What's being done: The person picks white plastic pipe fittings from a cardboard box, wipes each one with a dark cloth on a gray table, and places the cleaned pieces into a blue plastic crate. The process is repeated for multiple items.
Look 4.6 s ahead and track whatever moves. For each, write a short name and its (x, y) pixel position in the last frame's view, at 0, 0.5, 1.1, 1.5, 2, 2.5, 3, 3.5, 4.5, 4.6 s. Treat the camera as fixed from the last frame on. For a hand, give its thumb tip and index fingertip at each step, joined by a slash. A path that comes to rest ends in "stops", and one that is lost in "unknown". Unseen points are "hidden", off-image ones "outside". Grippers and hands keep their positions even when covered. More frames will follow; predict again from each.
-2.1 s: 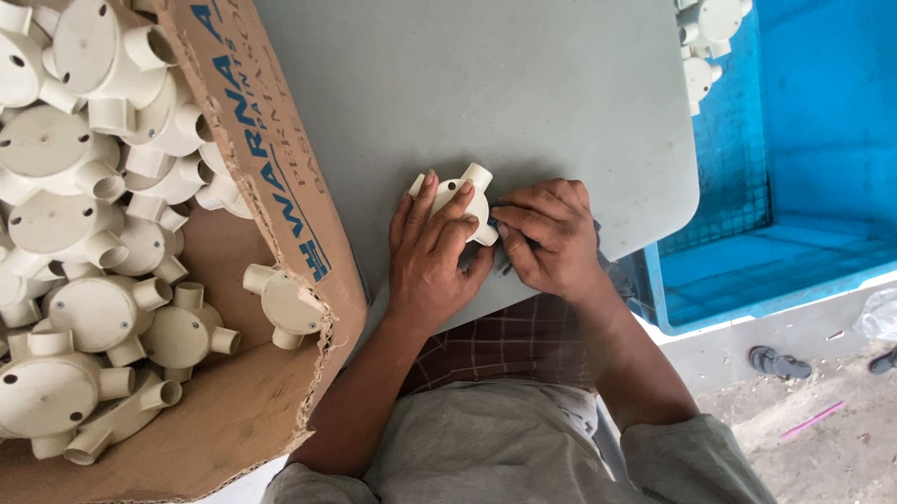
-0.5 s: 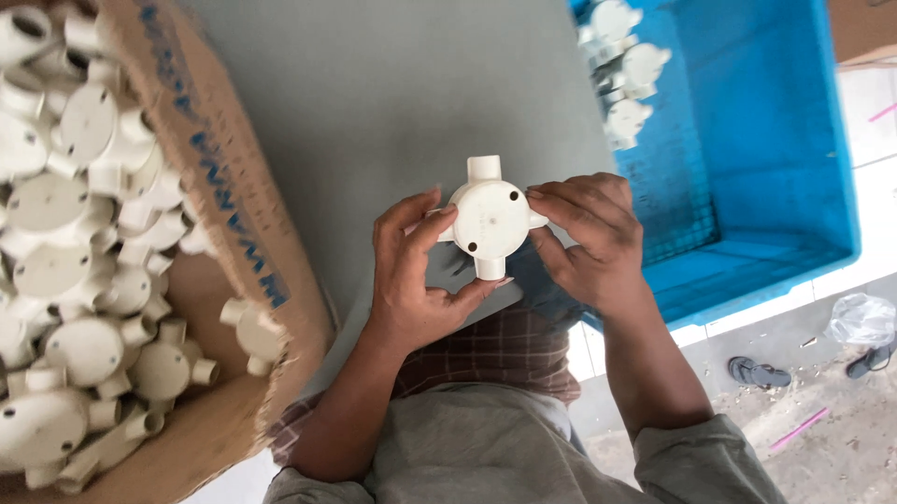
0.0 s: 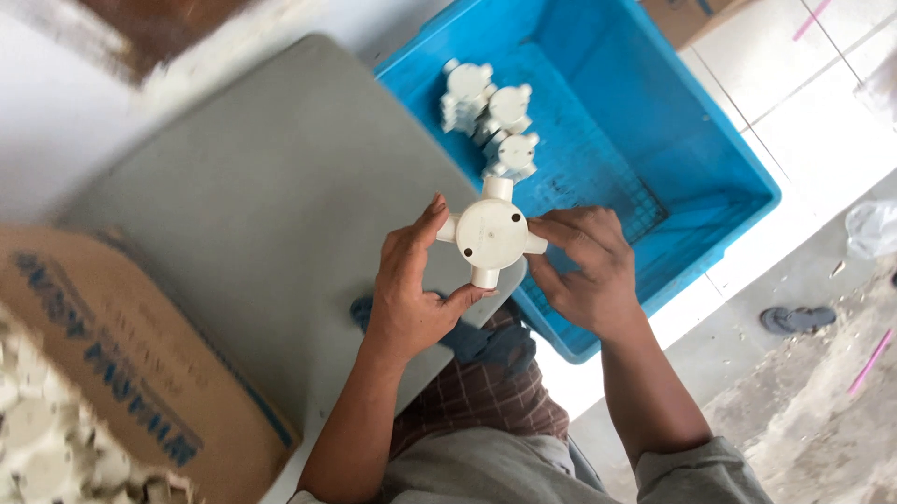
white four-way pipe fitting: (491, 232) (555, 153) (542, 133) (526, 147) stops
left hand: (490, 284)/(443, 209) (538, 204)/(531, 111) (522, 166)/(544, 105) (500, 189)/(520, 151) (494, 186)/(512, 157) (494, 186)/(511, 155) (494, 188)/(510, 156) (495, 189)/(508, 154) (512, 137)/(521, 112) (506, 130)/(516, 103)
right hand: (526, 239)/(528, 221) (578, 173)/(591, 146) (551, 158)/(562, 148) (538, 164)/(547, 154) (533, 166)/(542, 152) (533, 165)/(541, 154) (533, 165)/(542, 153) (532, 165)/(544, 149) (536, 130)/(555, 104) (531, 120)/(549, 94)

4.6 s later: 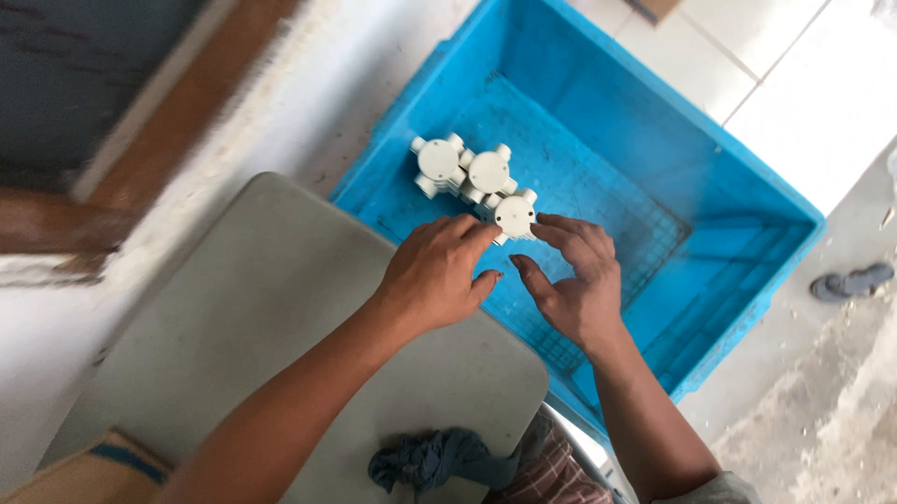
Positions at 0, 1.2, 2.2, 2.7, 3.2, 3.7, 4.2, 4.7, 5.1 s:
dark blue cloth: (437, 459) (437, 459) (437, 459) (437, 459) (437, 459) (437, 459) (437, 459) (414, 438) (362, 472)
left hand: (491, 275)/(496, 234) outside outside outside outside outside outside outside outside
right hand: (517, 253)/(531, 226) outside outside outside outside outside outside (396, 477)/(370, 466) outside

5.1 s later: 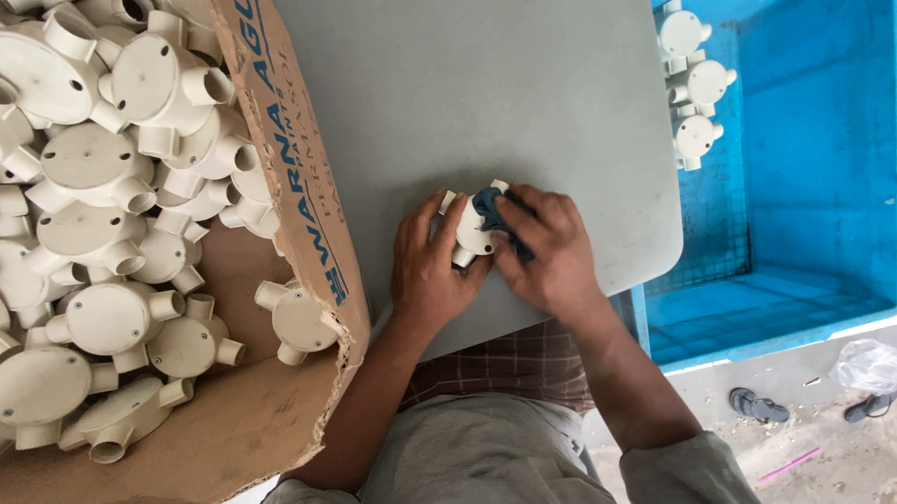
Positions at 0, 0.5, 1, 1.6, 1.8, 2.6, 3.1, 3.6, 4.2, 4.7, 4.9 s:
dark blue cloth: (500, 216) (486, 199) (492, 207) (502, 235) (503, 220) (499, 212) (502, 227) (501, 226) (492, 251) (497, 213) (503, 229)
left hand: (491, 249)/(465, 196) (486, 250)/(466, 195) (492, 253)/(469, 193) (496, 272)/(467, 198) (498, 277)/(473, 199) (502, 263)/(468, 205) (488, 271)/(463, 211) (495, 274)/(462, 214) (494, 260)/(469, 197) (495, 262)/(467, 203) (501, 261)/(469, 205)
right hand: (494, 235)/(495, 202) (496, 193)/(494, 183) (500, 205)/(499, 195) (510, 242)/(506, 233) (510, 219)/(507, 214) (502, 215)/(500, 206) (481, 240)/(476, 233) (483, 243)/(476, 231) (491, 261)/(485, 250) (502, 220)/(499, 213) (509, 239)/(505, 233)

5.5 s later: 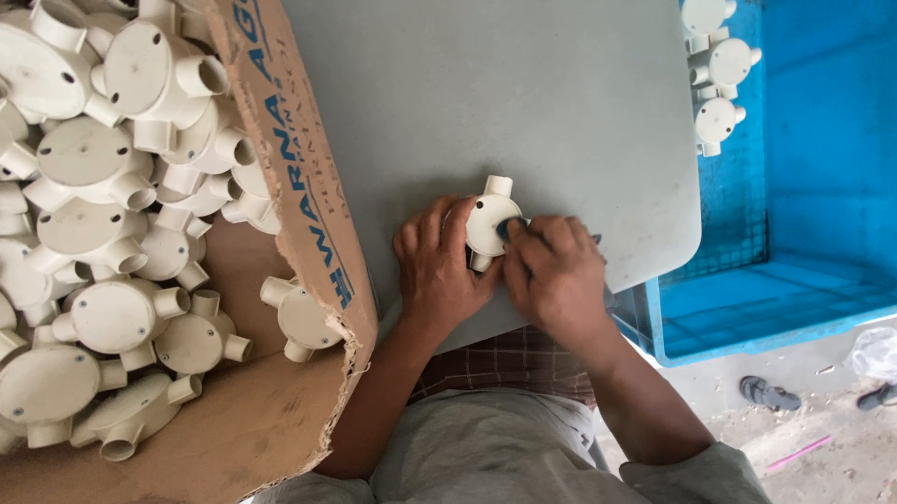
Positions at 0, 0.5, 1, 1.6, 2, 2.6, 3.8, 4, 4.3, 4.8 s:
white four-way pipe fitting: (491, 224) (495, 210) (494, 215) (494, 207) (493, 204) (492, 203) (478, 206) (476, 199) stops
dark blue cloth: (509, 228) (504, 211) (517, 239) (516, 188) (498, 239) (518, 213) (525, 208) (526, 212) (529, 225) (534, 228)
left hand: (510, 253)/(472, 197) (497, 248)/(463, 203) (496, 247)/(475, 202) (495, 261)/(473, 196) (508, 253)/(468, 192) (509, 249)/(470, 188) (497, 244)/(465, 180) (475, 234)/(478, 186) (507, 238)/(482, 181) (502, 239)/(484, 182)
right hand: (511, 241)/(507, 231) (510, 217)/(505, 207) (510, 252)/(502, 239) (520, 196)/(519, 179) (500, 245)/(494, 231) (522, 221)/(515, 209) (529, 222)/(515, 215) (528, 204)/(518, 199) (530, 213)/(522, 212) (526, 223)/(521, 219)

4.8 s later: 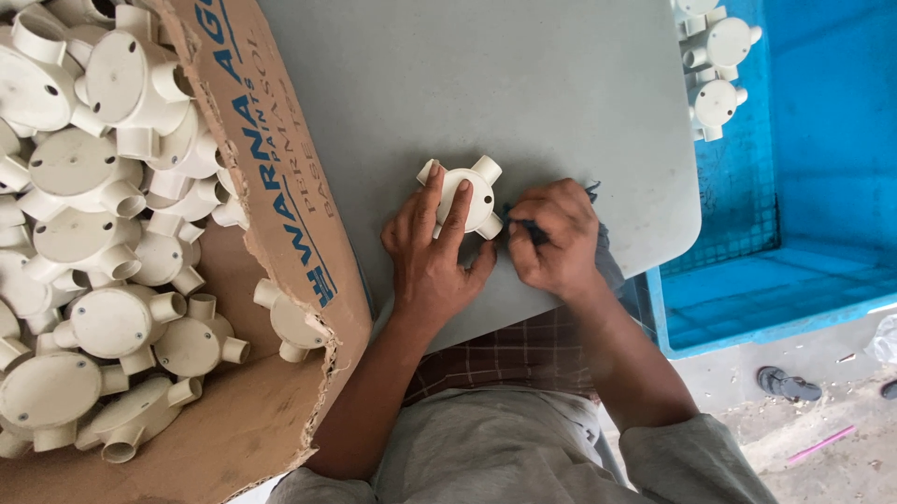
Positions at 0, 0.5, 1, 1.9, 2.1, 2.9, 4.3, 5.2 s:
white four-way pipe fitting: (461, 200) (460, 200) (462, 205) (455, 202) (454, 202) (461, 193) (455, 199) (472, 184)
dark blue cloth: (523, 227) (512, 222) (514, 201) (517, 210) (590, 244) (594, 252) (529, 201) (505, 238)
left hand: (493, 239)/(470, 182) (499, 244)/(469, 184) (499, 248)/(476, 191) (471, 241)/(472, 198) (492, 241)/(473, 202) (499, 245)/(481, 199) (473, 237)/(479, 201) (495, 240)/(477, 204)
right hand: (515, 222)/(509, 218) (510, 225)/(501, 221) (505, 207)/(501, 203) (515, 208)/(503, 198) (505, 230)/(490, 223) (509, 228)/(492, 230) (526, 205)/(525, 176) (509, 237)/(486, 227)

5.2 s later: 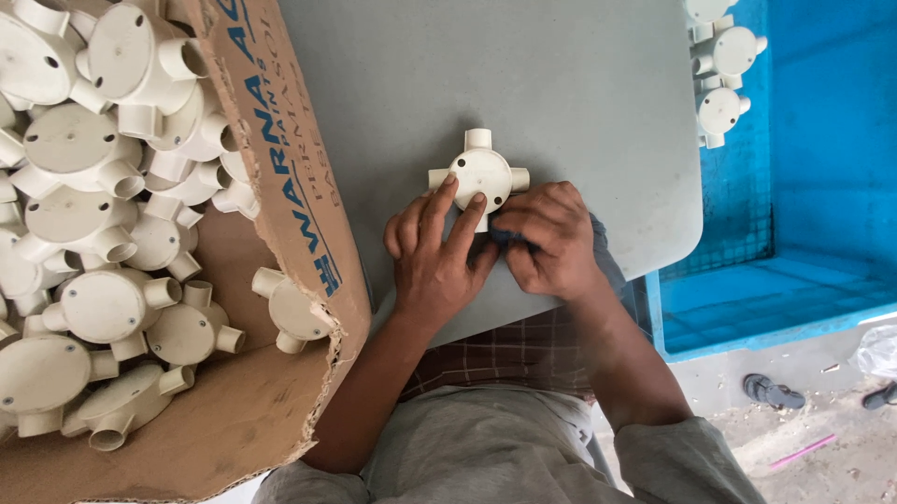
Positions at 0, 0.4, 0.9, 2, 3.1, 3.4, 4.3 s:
white four-way pipe fitting: (479, 179) (478, 177) (472, 179) (460, 194) (461, 202) (463, 203) (470, 218)
dark blue cloth: (512, 235) (522, 219) (517, 201) (534, 198) (599, 246) (599, 247) (503, 223)
left hand: (500, 237)/(484, 200) (482, 226)/(484, 198) (483, 221)/(479, 196) (481, 234)/(482, 200) (492, 233)/(476, 210) (490, 236)/(477, 215) (461, 248)/(460, 211)
right hand: (515, 235)/(492, 223) (514, 225)/(497, 228) (519, 229)/(501, 230) (526, 206)/(525, 193) (504, 212)/(497, 212) (506, 211)/(496, 211) (501, 241)/(496, 212)

